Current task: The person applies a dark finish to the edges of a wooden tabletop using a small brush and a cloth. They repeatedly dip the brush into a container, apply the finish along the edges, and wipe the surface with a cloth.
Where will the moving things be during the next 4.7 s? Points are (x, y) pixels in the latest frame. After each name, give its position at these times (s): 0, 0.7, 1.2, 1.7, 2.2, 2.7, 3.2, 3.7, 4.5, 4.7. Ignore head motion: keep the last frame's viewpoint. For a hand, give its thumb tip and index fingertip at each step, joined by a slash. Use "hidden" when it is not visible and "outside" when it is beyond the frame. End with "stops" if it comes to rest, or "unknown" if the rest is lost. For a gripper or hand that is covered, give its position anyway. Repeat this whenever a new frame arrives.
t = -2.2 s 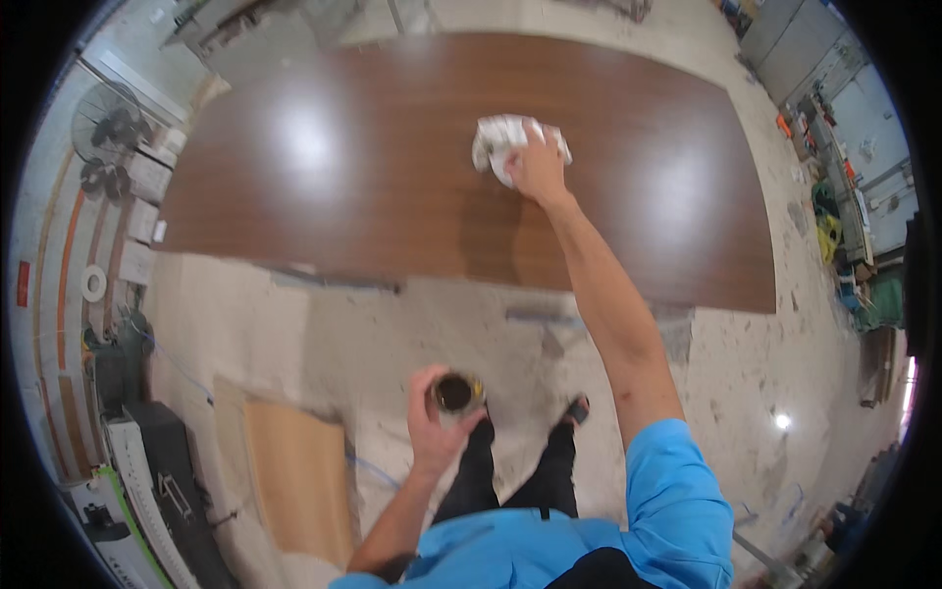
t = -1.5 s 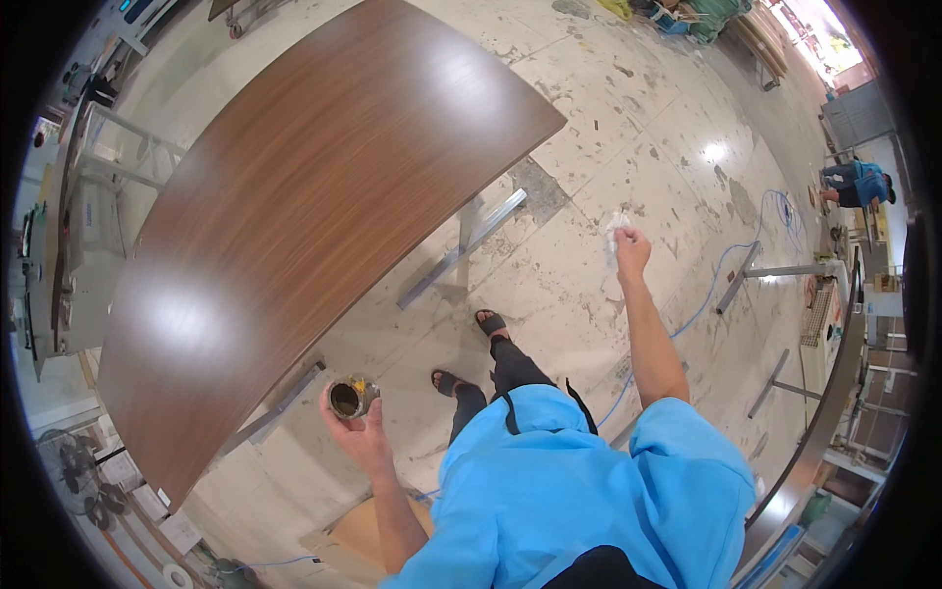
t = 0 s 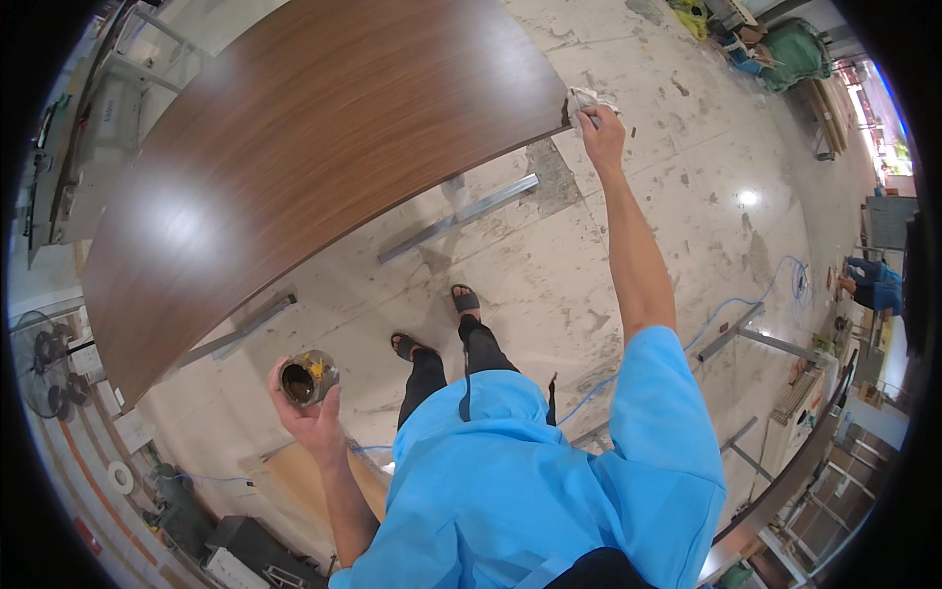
white cloth rag: (587, 106) (447, 243) (504, 174) (208, 340) (183, 312) stops
small jar of dark finish: (306, 378) (309, 394) (299, 444) (251, 475) (218, 468) (195, 464) (195, 471) (217, 455) (249, 421) (249, 424)
small thin brush: hidden hidden hidden hidden hidden (189, 474) (194, 479) (221, 467) (306, 282) (310, 279)
left hand: (336, 388)/(283, 362) (339, 395)/(283, 376) (330, 452)/(281, 438) (266, 478)/(240, 470) (231, 472)/(208, 462) (209, 469)/(183, 459) (208, 478)/(185, 465) (230, 463)/(205, 447) (263, 432)/(240, 408) (264, 437)/(240, 411)
right hand: (580, 115)/(585, 114) (472, 246)/(469, 240) (479, 187)/(486, 183) (200, 320)/(203, 320) (182, 360)/(182, 354) (194, 476)/(189, 474) (197, 484)/(196, 480) (226, 472)/(224, 468) (311, 296)/(313, 289) (314, 288)/(317, 281)

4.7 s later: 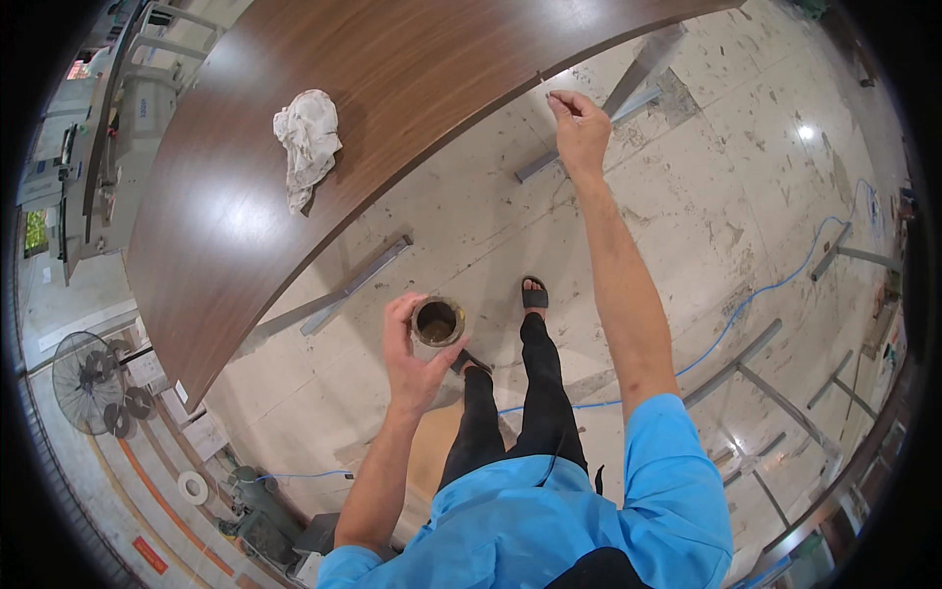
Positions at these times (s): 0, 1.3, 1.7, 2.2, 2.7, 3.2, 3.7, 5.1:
white cloth rag: (306, 141) (306, 141) (306, 141) (306, 141) (306, 141) (306, 141) (331, 121) outside
small jar of dark finish: (437, 322) (431, 349) (389, 374) (384, 384) (373, 390) (356, 411) (332, 411) (364, 354)
small thin brush: (546, 88) (436, 190) (494, 132) (419, 198) (383, 227) (337, 272) hidden hidden
left hand: (465, 342)/(422, 298) (462, 370)/(411, 325) (424, 388)/(371, 350) (419, 399)/(367, 361) (407, 401)/(355, 367) (387, 419)/(336, 389) (367, 422)/(316, 389) (401, 372)/(344, 324)
right hand: (554, 97)/(555, 92) (460, 184)/(461, 178) (497, 144)/(499, 137) (446, 187)/(445, 181) (406, 224)/(402, 216) (346, 273)/(343, 270) (323, 153)/(326, 146) (327, 15)/(334, 5)

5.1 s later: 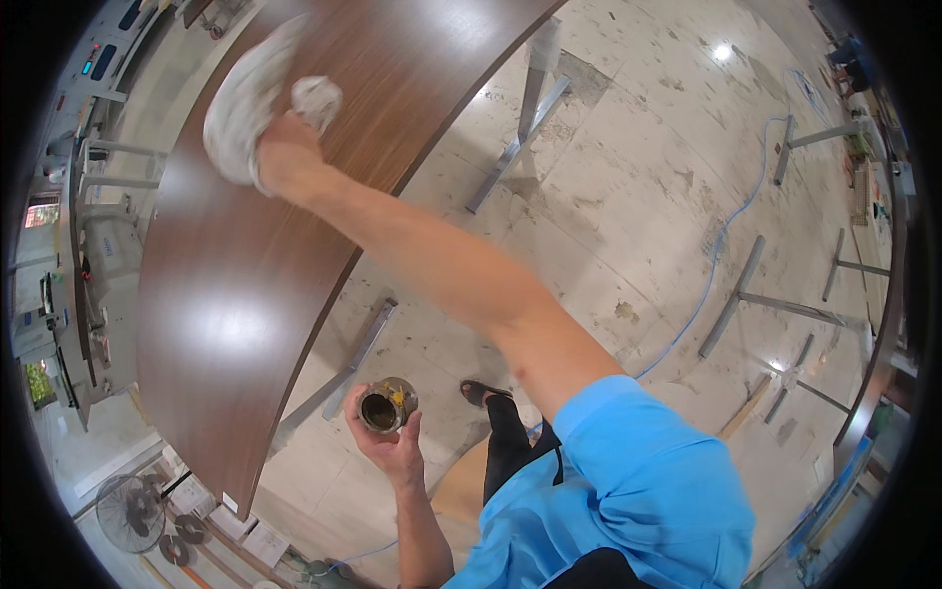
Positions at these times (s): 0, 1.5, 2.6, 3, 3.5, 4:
white cloth rag: (258, 100) (274, 210) stops
small jar of dark finish: (386, 406) (414, 413) (413, 431) (408, 430) stops
small thin brush: hidden (477, 116) (412, 215) (392, 245) (426, 187) (447, 157)
left hand: (420, 411)/(362, 388) (452, 421)/(389, 396) (451, 436)/(390, 414) (449, 437)/(386, 413) stops
right hand: (262, 137)/(264, 125) (470, 136)/(473, 133) (423, 215)/(424, 209) (408, 232)/(407, 226) (445, 183)/(444, 179) (463, 158)/(461, 155)

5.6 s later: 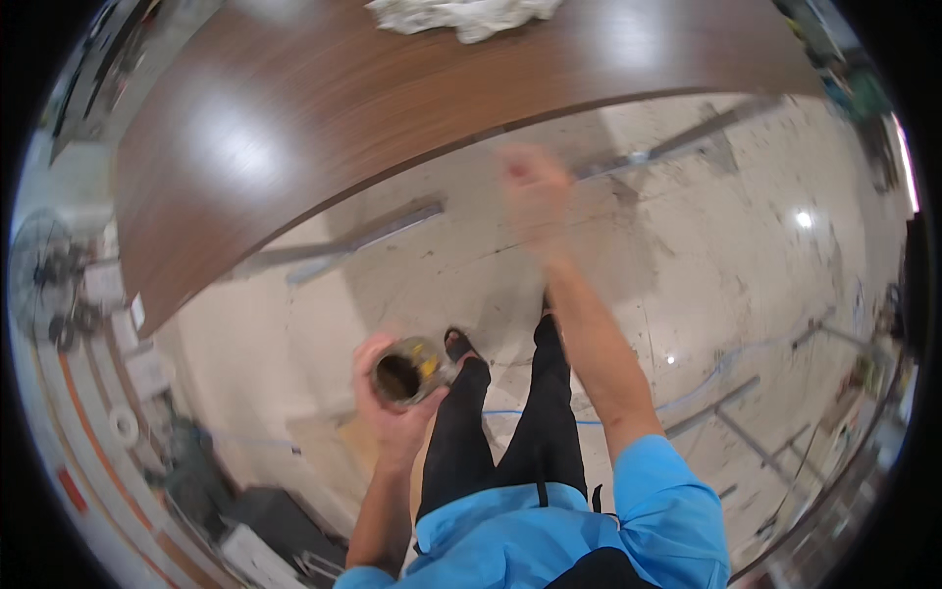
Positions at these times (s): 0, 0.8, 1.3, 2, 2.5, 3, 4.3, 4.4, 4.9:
small jar of dark finish: (406, 371) (480, 357) (428, 329) (389, 323) (400, 299) (397, 325) (369, 359) (361, 361) (351, 368)
small thin brush: hidden hidden (453, 207) (400, 322) (420, 299) (543, 129) (473, 154) (427, 181) (337, 213)
left hand: (454, 391)/(385, 342) (513, 378)/(461, 329) (454, 345)/(405, 313) (410, 335)/(370, 307) (421, 318)/(382, 284) (421, 340)/(383, 305) (398, 372)/(353, 339) (391, 374)/(345, 342) (381, 381)/(335, 350)
right hand: (556, 145)/(562, 137) (571, 139)/(571, 129) (472, 224)/(468, 215) (418, 326)/(414, 318) (436, 298)/(430, 291) (544, 149)/(546, 145) (456, 180)/(458, 176) (430, 191)/(432, 188) (366, 219)/(363, 213)

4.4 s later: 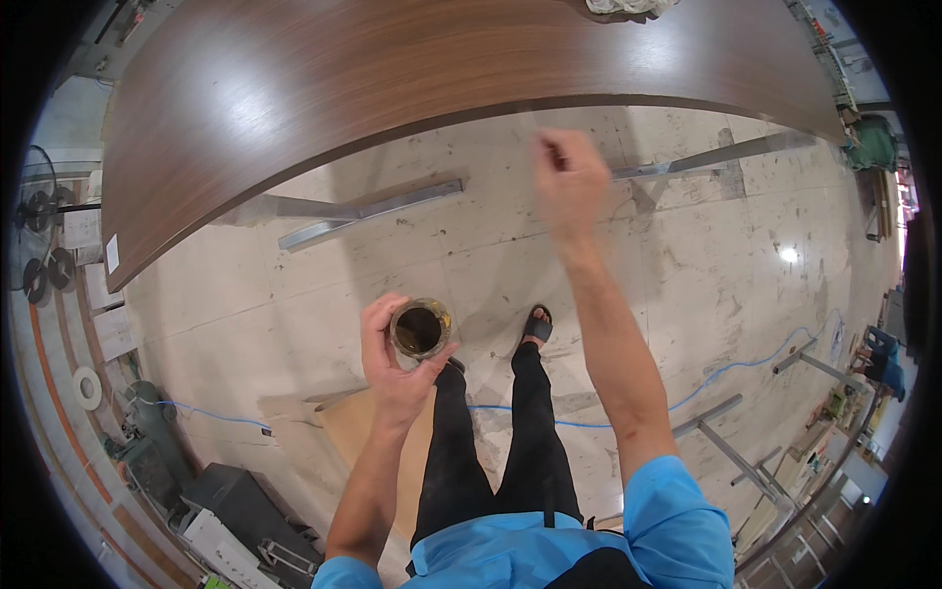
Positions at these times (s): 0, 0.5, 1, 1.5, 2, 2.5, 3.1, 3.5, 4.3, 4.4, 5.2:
white cloth rag: (630, 7) (630, 7) (630, 7) (630, 7) outside outside (636, 106) (786, 112) (343, 3) stops
small jar of dark finish: (421, 328) (406, 337) (385, 352) (380, 350) (419, 337) (436, 345) (438, 345) (437, 351) (325, 352) (305, 349) (293, 343)
small thin brush: (536, 127) (419, 140) (362, 173) (506, 120) (633, 102) (646, 104) (659, 105) (618, 86) (487, 49) (488, 98) (369, 162)
left hand: (456, 347)/(403, 301) (443, 355)/(387, 311) (423, 369)/(365, 326) (418, 366)/(354, 321) (457, 359)/(398, 307) (476, 366)/(417, 311) (476, 369)/(421, 312) (476, 373)/(422, 321) (361, 371)/(307, 331) (341, 367)/(290, 326) (329, 362)/(272, 319)
right hand: (537, 138)/(539, 136) (456, 153)/(454, 145) (395, 180)/(393, 171) (504, 146)/(508, 142) (620, 122)/(622, 118) outside (634, 117)/(630, 115) (847, 111)/(841, 99) (480, 69)/(488, 63) (491, 123)/(497, 115) (411, 166)/(408, 156)

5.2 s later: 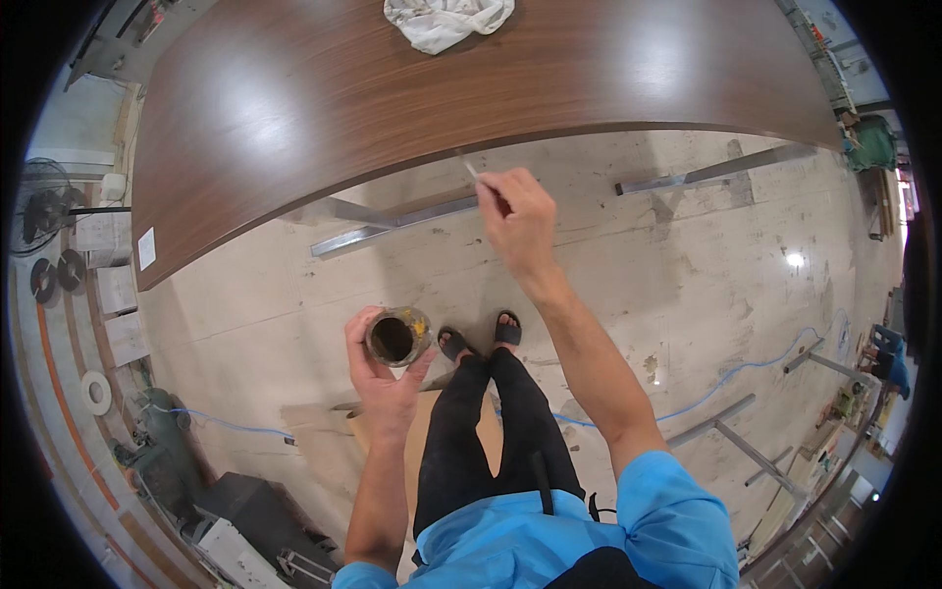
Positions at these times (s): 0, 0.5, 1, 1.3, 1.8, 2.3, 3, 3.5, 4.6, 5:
small jar of dark finish: (397, 336) (353, 318) (274, 306) (303, 325) (336, 322) (350, 329) (316, 353) (295, 367) (248, 385) (252, 379)
small thin brush: (471, 169) (485, 175) (299, 295) (291, 337) (355, 338) (473, 176) (397, 178) (353, 196) (302, 224) (345, 198)
left hand: (435, 352)/(374, 313) (373, 341)/(329, 304) (292, 325)/(263, 287) (316, 341)/(289, 304) (351, 344)/(323, 301) (366, 348)/(338, 306) (340, 372)/(304, 328) (318, 384)/(282, 344) (272, 404)/(237, 363) (276, 396)/(240, 356)
right hand: (510, 176)/(508, 167) (459, 192)/(460, 184) (313, 314)/(311, 303) (312, 355)/(302, 346) (374, 354)/(373, 347) (482, 199)/(483, 194) (416, 193)/(417, 187) (371, 211)/(370, 203) (302, 242)/(302, 234) (341, 215)/(346, 208)

